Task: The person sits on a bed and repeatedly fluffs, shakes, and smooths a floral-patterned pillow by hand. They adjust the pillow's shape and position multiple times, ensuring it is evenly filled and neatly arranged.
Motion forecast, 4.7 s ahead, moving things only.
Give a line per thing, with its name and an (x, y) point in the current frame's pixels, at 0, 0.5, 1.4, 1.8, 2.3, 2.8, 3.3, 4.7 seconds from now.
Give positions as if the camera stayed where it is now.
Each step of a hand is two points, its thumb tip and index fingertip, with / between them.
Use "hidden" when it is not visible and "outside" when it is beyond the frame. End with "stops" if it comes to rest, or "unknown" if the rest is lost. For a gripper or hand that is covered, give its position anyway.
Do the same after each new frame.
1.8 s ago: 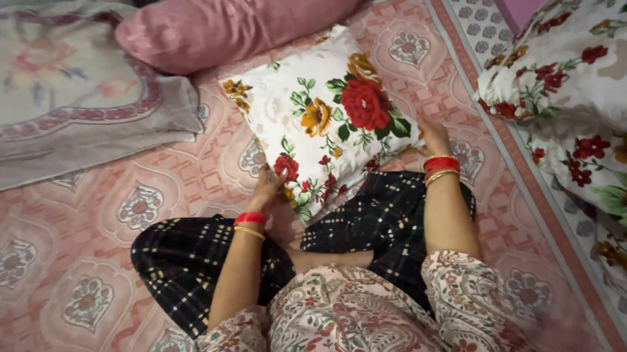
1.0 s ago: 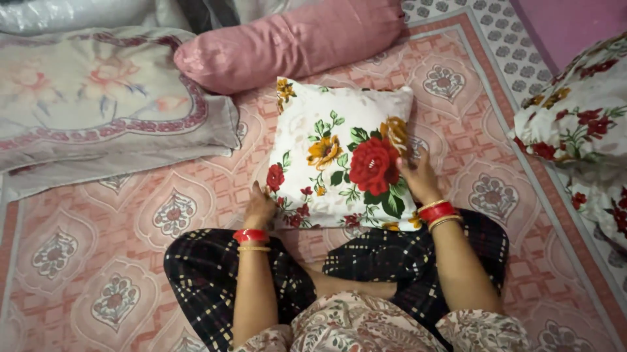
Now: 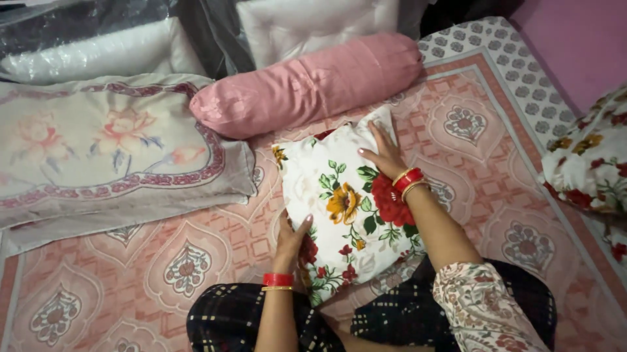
small white floral cushion: (348, 202) (361, 200) (375, 204) (380, 205) (383, 203) (390, 202) (392, 198) (388, 202)
left hand: (308, 223)/(291, 212) (320, 231)/(292, 199) (327, 228)/(300, 207) (333, 231)/(303, 208) (435, 179)/(432, 155) (422, 191)/(426, 172) (382, 191)/(386, 171) (321, 207)/(320, 183)
right hand: (363, 153)/(373, 124) (406, 192)/(412, 174) (461, 216)/(462, 217) (445, 212)/(447, 208) (447, 191)/(450, 187) (446, 188)/(448, 183) (433, 192)/(438, 178) (398, 219)/(398, 215)

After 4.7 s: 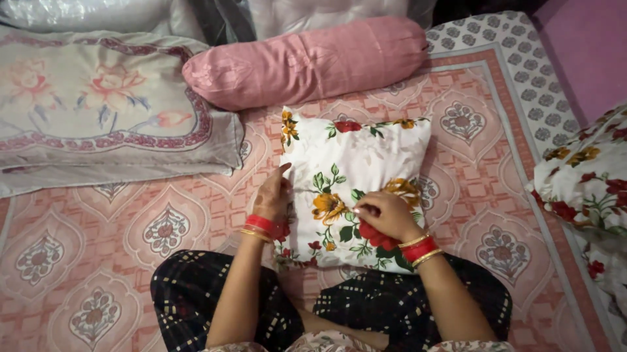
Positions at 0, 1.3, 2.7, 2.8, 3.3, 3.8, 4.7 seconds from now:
small white floral cushion: (351, 194) (344, 199) (348, 204) (349, 216) (349, 267) (363, 238) (366, 253)
left hand: (286, 191)/(288, 167) (336, 157)/(326, 132) (297, 226)/(290, 219) (298, 225)/(294, 213) (308, 294)/(272, 219) (336, 270)/(309, 214) (346, 252)/(330, 199)
right hand: (356, 212)/(358, 208) (355, 154)/(375, 126) (386, 286)/(394, 282) (370, 294)/(381, 285) (358, 319)/(396, 267) (366, 275)/(379, 242) (374, 255)/(391, 223)

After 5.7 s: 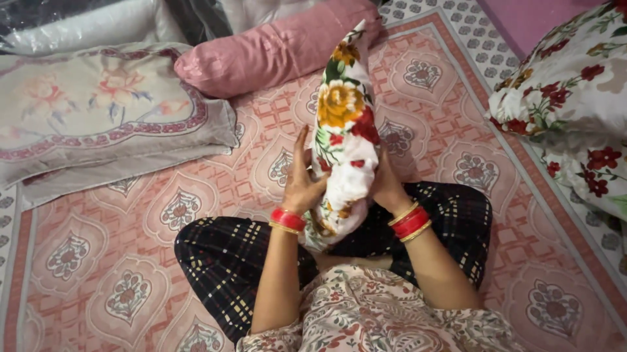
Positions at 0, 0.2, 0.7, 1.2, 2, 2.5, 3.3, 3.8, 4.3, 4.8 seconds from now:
small white floral cushion: (344, 142) (341, 149) (343, 153) (343, 161) (348, 167) (338, 125) (349, 135) (334, 151) (337, 153) (333, 146)
left hand: (334, 175)/(304, 128) (318, 172)/(294, 132) (305, 168)/(278, 132) (301, 160)/(271, 128) (315, 146)/(291, 110) (311, 151)/(302, 118) (324, 161)/(306, 120) (311, 136)/(293, 113) (305, 145)/(277, 118) (307, 157)/(286, 114)
right hand: (353, 177)/(369, 139) (363, 170)/(368, 149) (385, 158)/(389, 132) (378, 156)/(388, 129) (371, 135)/(371, 108) (367, 148)/(363, 136) (373, 157)/(380, 136) (365, 144)/(379, 113) (367, 143)/(373, 131) (368, 151)/(375, 118)

